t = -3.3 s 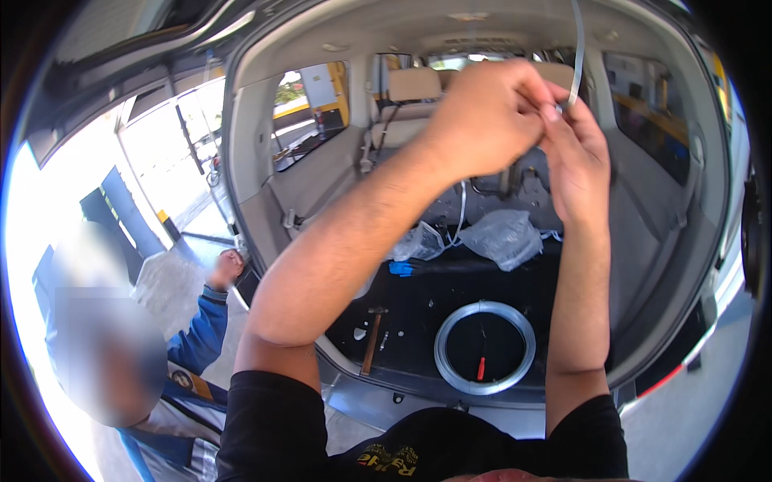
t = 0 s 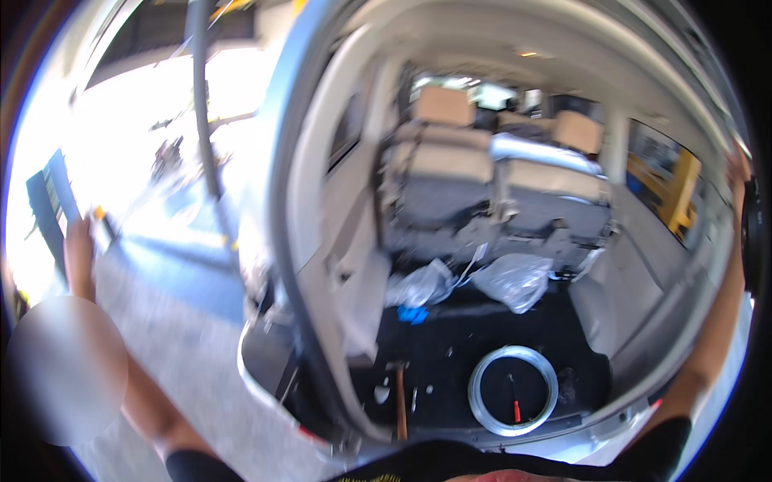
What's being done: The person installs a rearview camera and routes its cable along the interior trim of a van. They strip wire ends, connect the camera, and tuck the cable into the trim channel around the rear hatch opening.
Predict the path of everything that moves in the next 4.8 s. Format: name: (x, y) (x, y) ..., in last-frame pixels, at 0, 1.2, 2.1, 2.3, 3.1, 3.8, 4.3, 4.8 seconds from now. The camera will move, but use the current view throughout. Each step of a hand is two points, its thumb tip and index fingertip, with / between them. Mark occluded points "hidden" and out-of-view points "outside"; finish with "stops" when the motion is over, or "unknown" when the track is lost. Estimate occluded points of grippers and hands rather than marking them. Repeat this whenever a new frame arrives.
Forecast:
thin silver guide wire: hidden (176, 295) (187, 297) (190, 298) (188, 288) (236, 375) (263, 416) (206, 295)
black camera cable with oval piece: hidden (715, 119) (711, 128) (711, 126) (713, 98) (680, 71) (651, 49) (672, 65)
left hand: (88, 217)/(93, 217) (214, 415)/(220, 413) (248, 427)/(255, 417) (251, 429)/(259, 420) (276, 453)/(287, 446) (302, 481)/outside (306, 471)/(279, 464) (164, 41)/(171, 47)

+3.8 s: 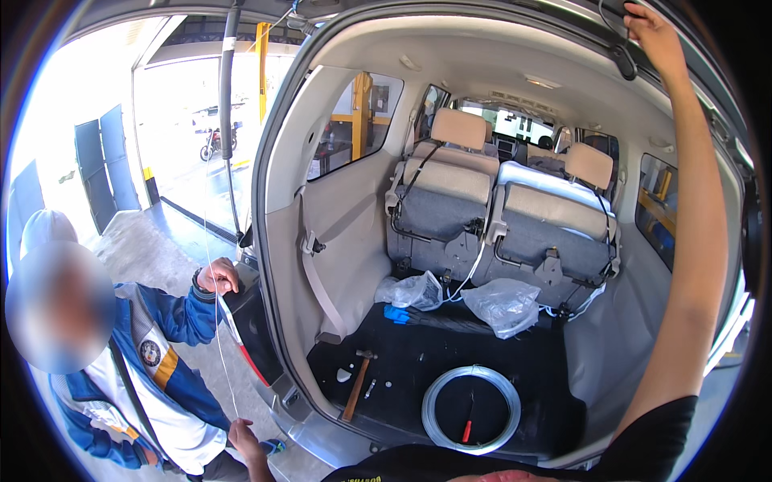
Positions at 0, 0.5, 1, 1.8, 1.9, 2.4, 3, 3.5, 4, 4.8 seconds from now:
thin silver guide wire: (217, 319) (227, 358) (206, 231) (254, 22) (249, 27) (258, 34) (257, 30) (241, 28) (253, 44) (239, 35)
black camera cable with oval piece: (624, 60) (606, 52) (629, 64) (644, 71) (645, 69) (654, 76) (670, 85) (659, 79) (654, 84) (648, 75)
left hand: (236, 420)/(248, 426) (241, 409)/(222, 397) (205, 70)/(210, 72) (228, 38)/(232, 49) (226, 38)/(231, 48) (243, 42)/(237, 59) (247, 34)/(243, 50) (225, 38)/(233, 47) (243, 52)/(242, 68) (205, 19)/(210, 17)
right hand: (624, 20)/(623, 11) (623, 14)/(619, 1) (634, 24)/(632, 11) (641, 24)/(636, 14) (642, 23)/(637, 13) (645, 24)/(639, 11) (655, 30)/(648, 16) (649, 25)/(643, 12) stops

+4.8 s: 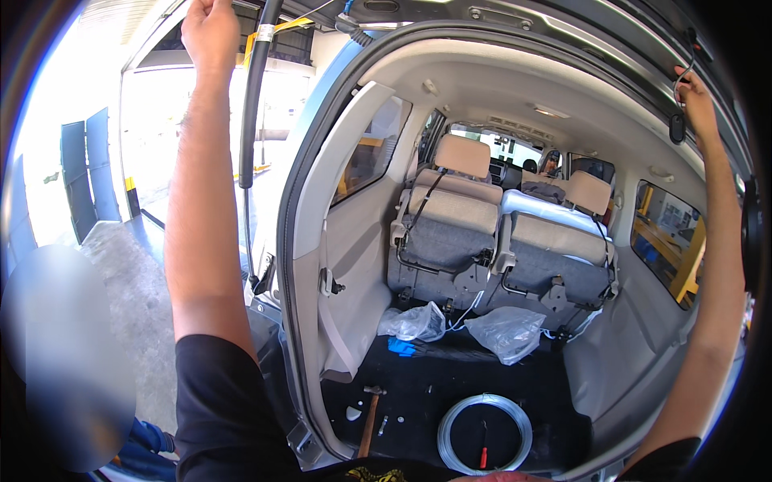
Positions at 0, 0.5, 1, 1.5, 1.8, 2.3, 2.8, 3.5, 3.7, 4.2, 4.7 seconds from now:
thin silver guide wire: (283, 27) (291, 25) (299, 20) (287, 22) (287, 21) (280, 23) (286, 29) (274, 13) (281, 8) outside (285, 16)
left hand: (239, 1)/(244, 1) (361, 19)/(345, 0) (361, 14)/outside (360, 11)/(358, 4) (350, 2)/outside outside outside outside/(314, 14) outside/(318, 13) (344, 3)/(338, 2) outside/(333, 4)

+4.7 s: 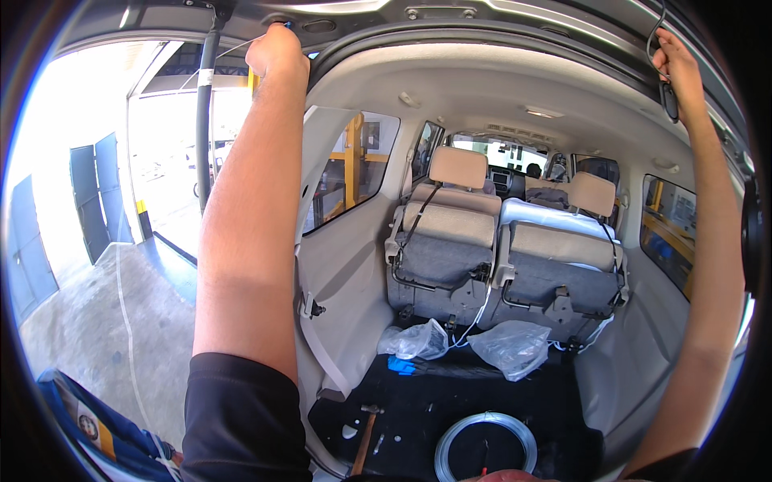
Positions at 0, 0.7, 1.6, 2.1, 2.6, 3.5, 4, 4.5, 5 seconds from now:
thin silver guide wire: (223, 54) (224, 63) (231, 63) (224, 63) (229, 67) (228, 64) (221, 69) stops
black camera cable with oval piece: (669, 101) (667, 104) (686, 112) (687, 124) (655, 127) (664, 123) (647, 133) (657, 141) (654, 138)
left hand: (282, 24)/(280, 30) (284, 28)/(286, 38) (285, 62)/(278, 56) (261, 40)/(266, 40) (257, 41)/(257, 41) (263, 37)/(266, 37) (253, 41)/(254, 43) stops
right hand: (662, 39)/(653, 25) (682, 54)/(673, 40) (682, 52)/(674, 37) (700, 68)/(692, 59) (687, 70)/(698, 89) (691, 52)/(686, 50) (681, 57)/(674, 51) (676, 58)/(672, 54) (661, 33)/(666, 53)

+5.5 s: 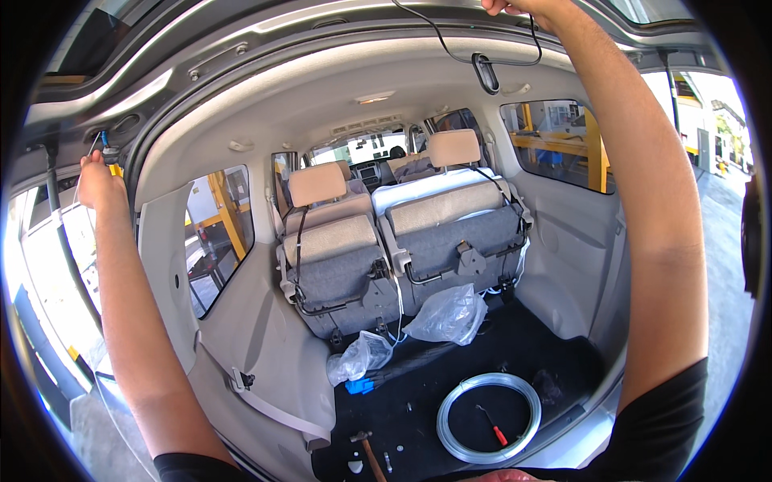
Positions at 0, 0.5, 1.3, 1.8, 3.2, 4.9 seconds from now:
thin silver guide wire: (75, 195) (85, 187) (71, 197) (70, 198) (86, 174) (104, 401)
black camera cable with oval piece: (485, 72) (495, 70) (462, 73) (504, 81) (472, 57) hidden
left hand: (91, 158)/(92, 156) (94, 157)/(94, 155) (87, 159)/(86, 157) (86, 160)/(85, 158) (87, 206)/(86, 201) (93, 164)/(88, 166)

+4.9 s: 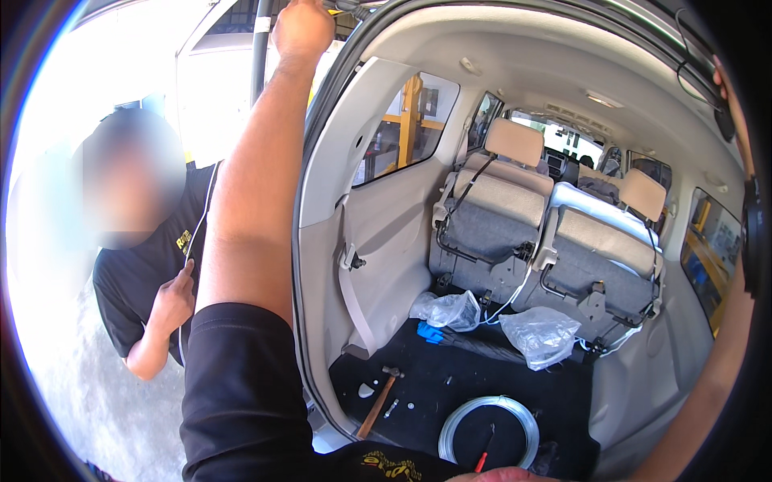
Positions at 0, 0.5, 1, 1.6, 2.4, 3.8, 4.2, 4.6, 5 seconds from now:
thin silver guide wire: (207, 199) (184, 203) (298, 10) (193, 203) (303, 18) outside outside outside outside
black camera cable with oval piece: hidden hidden (717, 116) (719, 112) (722, 107) hidden (708, 98) (715, 98) (709, 94)
left hand: (322, 4)/(314, 4) (302, 16)/(302, 14) (289, 17)/outside (296, 25)/outside (307, 23)/(308, 20) outside (304, 2)/outside (301, 8)/outside (302, 9)/(308, 1)

